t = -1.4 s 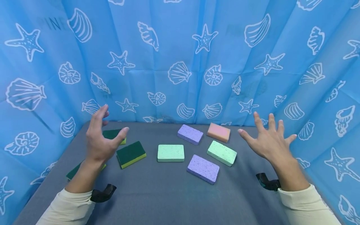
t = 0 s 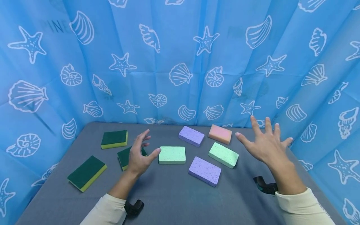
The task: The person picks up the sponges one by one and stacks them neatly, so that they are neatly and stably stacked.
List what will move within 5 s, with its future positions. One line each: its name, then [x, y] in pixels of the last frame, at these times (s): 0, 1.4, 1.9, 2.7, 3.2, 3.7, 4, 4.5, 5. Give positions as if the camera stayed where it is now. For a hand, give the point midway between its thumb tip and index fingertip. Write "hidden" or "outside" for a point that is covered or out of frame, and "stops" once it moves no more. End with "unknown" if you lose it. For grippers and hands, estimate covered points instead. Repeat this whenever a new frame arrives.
left hand: [157, 140] [168, 150] [167, 152] stops

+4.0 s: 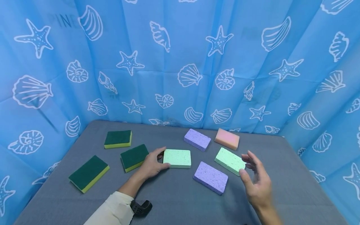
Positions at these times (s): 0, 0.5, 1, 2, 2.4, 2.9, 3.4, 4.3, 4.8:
purple sponge: [211, 178] [211, 178] [211, 178] [210, 177] [212, 173] [216, 164] [213, 155] [196, 143] [187, 143]
right hand: [247, 159] [233, 167] [224, 176] [221, 181] [223, 178] [228, 169] [226, 158] [208, 146] [199, 145]

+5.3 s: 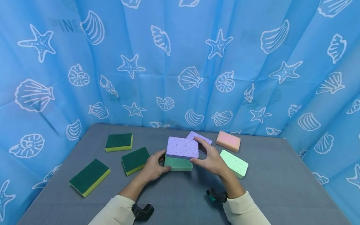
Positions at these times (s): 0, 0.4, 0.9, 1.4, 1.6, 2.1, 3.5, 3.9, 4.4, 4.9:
purple sponge: [183, 148] [181, 151] [180, 155] stops
right hand: [195, 148] [193, 151] [191, 154] [191, 155] [191, 155] [191, 156] [191, 156] [194, 153] [208, 146] [222, 146]

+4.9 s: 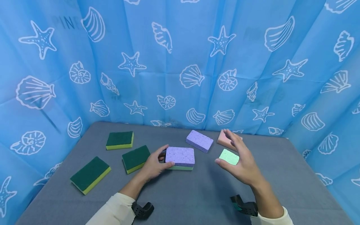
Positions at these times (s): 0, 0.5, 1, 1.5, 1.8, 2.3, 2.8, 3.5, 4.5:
right hand: [224, 146] [239, 145] [250, 145] [257, 147] [256, 149] [253, 153] [248, 160] [245, 165] [248, 161]

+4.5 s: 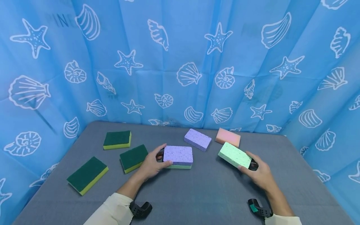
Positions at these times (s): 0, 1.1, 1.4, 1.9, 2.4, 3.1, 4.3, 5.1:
mint green sponge: [235, 156] [232, 150] [230, 147] [221, 145] [208, 143] [191, 143] [180, 148] [178, 151]
right hand: [246, 159] [244, 152] [242, 150] [234, 147] [220, 145] [205, 144] [191, 148] [190, 150]

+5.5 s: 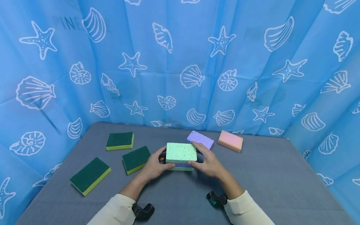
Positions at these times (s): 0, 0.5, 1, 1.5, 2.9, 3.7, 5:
left hand: [175, 154] [174, 154] [174, 154] [174, 154] [179, 149] stops
right hand: [193, 152] [193, 152] [194, 152] [194, 152] [195, 152] [215, 138] [219, 135]

